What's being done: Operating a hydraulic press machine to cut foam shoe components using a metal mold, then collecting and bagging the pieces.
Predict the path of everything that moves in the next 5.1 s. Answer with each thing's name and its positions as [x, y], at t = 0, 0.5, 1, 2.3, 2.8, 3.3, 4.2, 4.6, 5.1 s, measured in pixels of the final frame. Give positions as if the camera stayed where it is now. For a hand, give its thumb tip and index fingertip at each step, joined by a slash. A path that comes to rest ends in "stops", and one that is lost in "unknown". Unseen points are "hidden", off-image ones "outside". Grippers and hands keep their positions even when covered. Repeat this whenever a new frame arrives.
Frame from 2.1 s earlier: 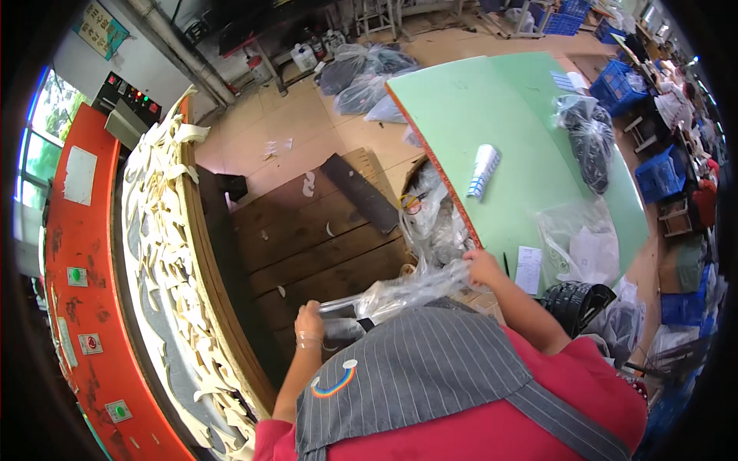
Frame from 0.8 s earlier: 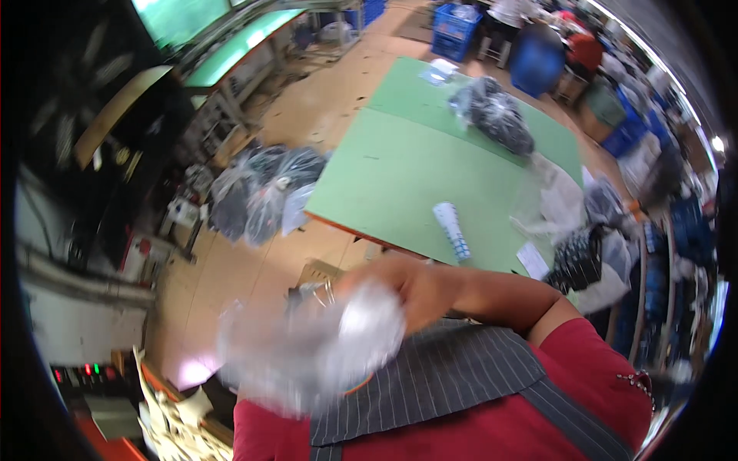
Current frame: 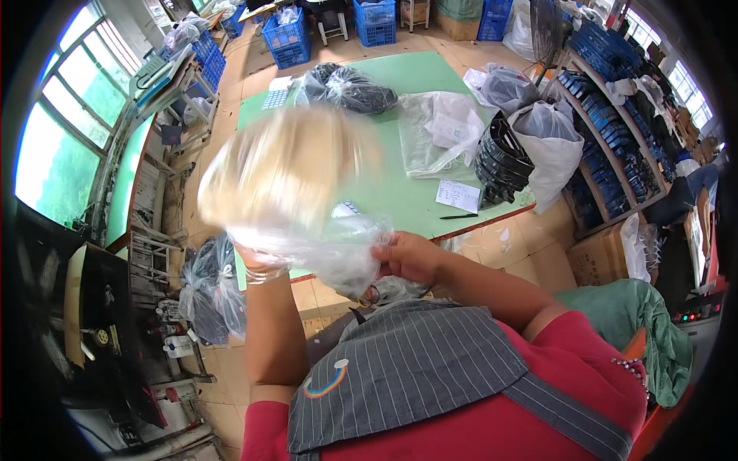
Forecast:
clear plastic bag of cream foam pieces: [288, 184] [389, 241] [384, 258] [309, 201] [326, 193] stops
sheet of blue-bordered labels: [345, 212] [345, 212] [345, 212] [352, 207] [333, 200] [359, 190] [374, 194] [373, 198] [374, 176]
left hand: [239, 205]/[254, 204] [353, 228]/[352, 217] [350, 260]/[345, 248] [307, 227]/[301, 227] [350, 217]/[352, 218] [365, 208]/[364, 204] [385, 202]/[361, 201] [375, 200]/[363, 203] [347, 211]/[332, 210]
right hand: [373, 247]/[365, 244] [363, 219]/[357, 211] [369, 267]/[370, 258] [363, 229]/[381, 215] [353, 228]/[356, 218] [378, 202]/[377, 203] [396, 207]/[394, 209] [395, 207]/[391, 209] [408, 195]/[405, 196]

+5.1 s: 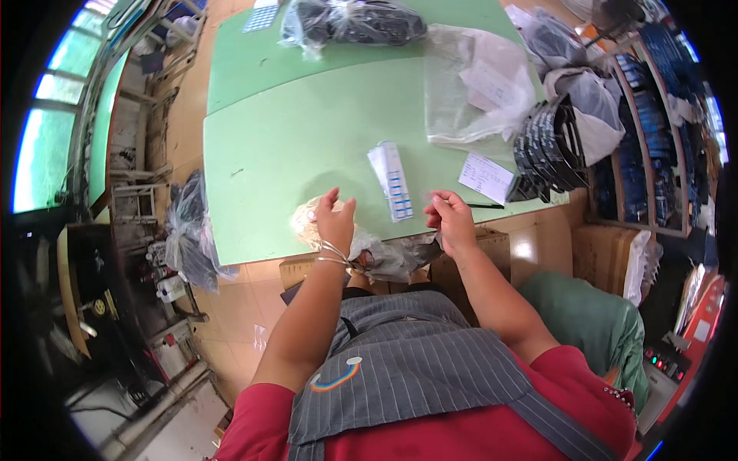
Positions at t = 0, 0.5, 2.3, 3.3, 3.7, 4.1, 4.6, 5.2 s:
small blue-bordered sticker: [431, 196] [319, 217] hidden hidden hidden hidden hidden hidden
left hand: [350, 201]/[331, 192] [332, 231]/[320, 237] [273, 200]/[277, 186] [517, 305]/[518, 303] [527, 341]/[527, 339] [558, 349]/[557, 346] [571, 434]/[572, 433] [559, 424]/[563, 424]
right hand: [434, 198]/[429, 196] [322, 213]/[322, 203] [371, 242]/[375, 239] outside [477, 460]/[469, 460] outside outside outside

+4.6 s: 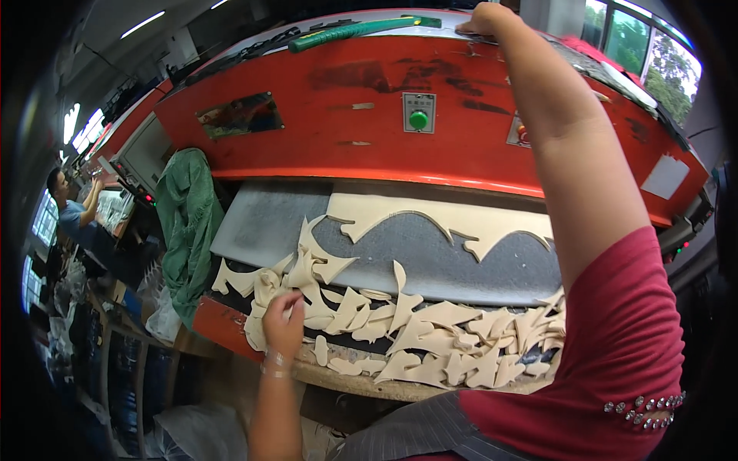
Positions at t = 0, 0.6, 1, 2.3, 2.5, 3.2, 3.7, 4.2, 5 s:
scissors with orange handles: [475, 36] [577, 92] [641, 215] [647, 246] [658, 249] [649, 238] [648, 240] [637, 254] [689, 130]
pile of cream foam scraps: [421, 334] [421, 334] [421, 334] [421, 334] [421, 334] [421, 334] [421, 334] [421, 334] [477, 332]
stack of cream foam offcuts: [642, 276] [642, 276] [642, 276] [642, 276] [642, 276] [638, 267] [643, 273] [641, 283] [595, 301]
left hand: [301, 300]/[298, 293] [322, 285]/[314, 277] [363, 263]/[364, 239] [618, 318]/[618, 305] [638, 289]/[635, 273] [647, 248]/[638, 249] [652, 263]/[648, 262] [651, 294]/[653, 288] [603, 320]/[602, 310]
right hand: [464, 23]/[481, 18] [556, 110]/[567, 100] [629, 225]/[631, 233] [649, 255]/[654, 248] [658, 254]/[663, 252] [655, 245]/[651, 242] [655, 247]/[654, 246] [649, 267]/[644, 252] [686, 132]/[689, 131]

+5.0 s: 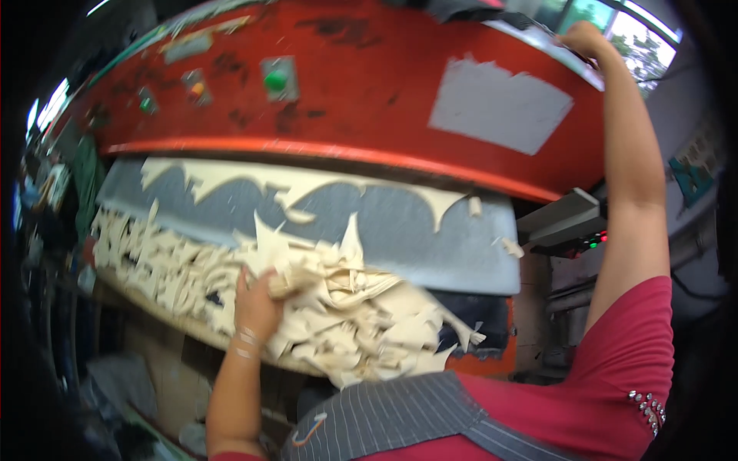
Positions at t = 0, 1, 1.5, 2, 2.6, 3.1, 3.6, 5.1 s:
pile of cream foam scraps: [271, 294] [217, 272] [199, 267] [176, 259] [161, 252] [119, 236] [90, 265] [65, 255]
green woven sack: [86, 184] [86, 184] [68, 209] [90, 221] [82, 203] [72, 219] [48, 227] [66, 257]
left hand: [286, 298]/[289, 285] [102, 333]/[101, 328] [74, 247]/[72, 244] [117, 254]/[114, 249] [83, 241]/[79, 244] [75, 270]/[81, 270] [48, 279]/[53, 273] [75, 305]/[76, 307]
right hand: [543, 37]/[562, 42] [257, 352]/[306, 295] [205, 307]/[231, 264] [168, 301]/[187, 267] [138, 286]/[148, 252] [93, 253]/[104, 234] [63, 236]/[63, 229] [63, 241]/[60, 235]

